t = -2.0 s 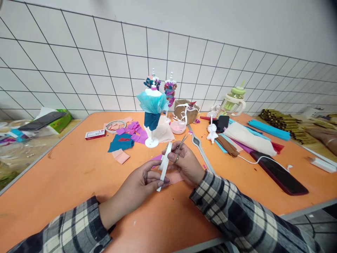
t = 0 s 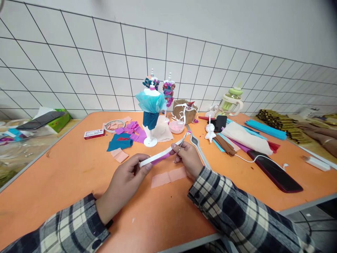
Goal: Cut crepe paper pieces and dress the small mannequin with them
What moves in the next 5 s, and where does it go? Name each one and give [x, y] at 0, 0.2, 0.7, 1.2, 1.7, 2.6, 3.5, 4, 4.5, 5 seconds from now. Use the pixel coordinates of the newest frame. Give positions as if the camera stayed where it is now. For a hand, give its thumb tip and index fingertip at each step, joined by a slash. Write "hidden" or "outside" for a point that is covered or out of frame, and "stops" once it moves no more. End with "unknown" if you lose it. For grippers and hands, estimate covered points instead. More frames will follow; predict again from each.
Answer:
white double-sided tape roll: [150, 161] [153, 154] [150, 154] [148, 173] [145, 186] [145, 207] [137, 173] [145, 173] [146, 171] [148, 169]
small metal scissors: [180, 144] [179, 144] [181, 143] [178, 147] [179, 148] [180, 144] [172, 167] [164, 178] [167, 176] [167, 174]
left hand: [152, 164]/[152, 163] [151, 162]/[150, 163] [153, 165]/[152, 165] [149, 165]/[149, 165] [145, 171]/[155, 171] [153, 171]/[157, 188] [146, 159]/[147, 163] [153, 169]/[153, 174] stops
right hand: [172, 144]/[173, 148] [170, 146]/[171, 149] [173, 144]/[174, 146] [166, 151]/[169, 152] [166, 157]/[168, 157] [170, 151]/[170, 152] [165, 175]/[166, 167] [154, 195]/[162, 184] [159, 189]/[163, 184] [159, 191]/[159, 189]

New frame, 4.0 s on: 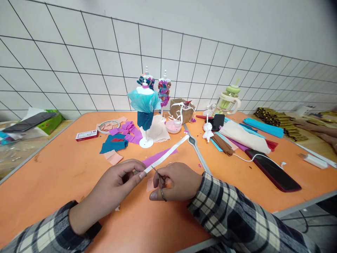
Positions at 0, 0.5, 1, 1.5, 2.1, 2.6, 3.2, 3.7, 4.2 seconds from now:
white double-sided tape roll: [138, 177] [140, 175] [142, 172] [142, 172] [141, 176] [142, 183] [141, 179] [145, 187] [133, 170]
small metal scissors: [160, 181] [162, 179] [162, 177] [163, 178] [164, 180] [162, 188] [163, 179] [163, 188] [169, 168]
cut piece of white tape: hidden hidden [143, 155] [147, 160] [148, 166] [142, 175] [143, 172] [145, 180] [133, 163]
left hand: [146, 172]/[147, 178] [147, 173]/[146, 178] [146, 173]/[146, 177] [144, 174]/[144, 180] [141, 175]/[143, 179] [140, 185]/[134, 197] [137, 182]/[135, 191] [146, 191]/[141, 205] [132, 174]/[129, 182]
right hand: [148, 201]/[157, 188] [153, 194]/[158, 188] [153, 196]/[154, 193] [156, 197]/[157, 195] [156, 199]/[157, 196] [163, 209]/[156, 212] [167, 184]/[159, 201] [171, 201]/[156, 212] [174, 187]/[164, 187]

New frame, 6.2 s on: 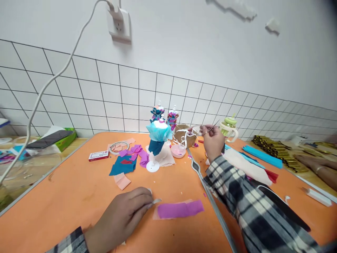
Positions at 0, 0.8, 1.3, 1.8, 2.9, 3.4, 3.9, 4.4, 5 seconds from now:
white double-sided tape roll: [153, 202] [155, 203] [158, 182] [152, 188] [141, 187] [144, 185] [144, 182] [140, 180] [138, 177]
small metal scissors: [206, 129] [169, 195] [172, 186] [164, 190] [158, 205] [160, 210] [159, 207] [158, 205] [162, 200]
left hand: [147, 204]/[156, 204] [150, 207]/[158, 205] [142, 191]/[141, 190] [151, 187]/[156, 190] [150, 192]/[148, 184] [157, 206]/[149, 183] [158, 205]/[146, 188] [158, 197]/[143, 184] [153, 192]/[142, 179]
right hand: [202, 130]/[201, 129] [162, 205]/[156, 189] [162, 194]/[161, 188] [163, 198]/[158, 189] [167, 201]/[163, 198] [165, 205]/[162, 200] [165, 205]/[162, 199] [167, 209]/[163, 201] [172, 201]/[165, 193]

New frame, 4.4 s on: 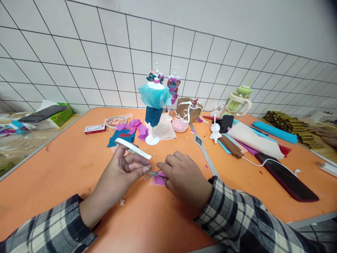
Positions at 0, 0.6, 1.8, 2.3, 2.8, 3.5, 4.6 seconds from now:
small metal scissors: [155, 174] [160, 169] [161, 165] [158, 167] [156, 170] [165, 164] [160, 172]
left hand: [152, 166]/[136, 153] [147, 160]/[135, 149] [137, 159]/[135, 150] [156, 166]/[145, 148] [155, 166]/[144, 149] [152, 161]/[145, 150] [150, 166]/[143, 144]
right hand: [165, 178]/[160, 170] [169, 171]/[163, 164] [169, 168]/[163, 156] [166, 165]/[161, 156] [165, 167]/[158, 155] [174, 162]/[168, 150] [169, 169]/[164, 163]

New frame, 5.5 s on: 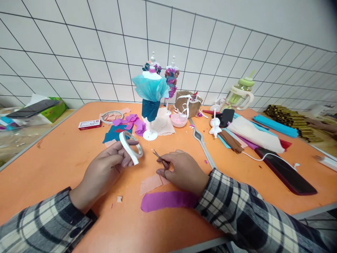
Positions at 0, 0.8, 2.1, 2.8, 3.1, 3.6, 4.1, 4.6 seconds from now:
small metal scissors: [162, 161] [163, 172] [157, 189] [157, 188] [157, 189] [155, 188] stops
left hand: [132, 157]/[137, 143] [131, 152]/[135, 147] [139, 152]/[140, 153] [139, 151]/[140, 154] [140, 152]/[140, 154] [141, 152]/[141, 155] [141, 152]/[141, 154] [139, 150]/[139, 153]
right hand: [159, 172]/[165, 170] [152, 180]/[153, 172] [144, 213]/[149, 211] [144, 210]/[145, 208] stops

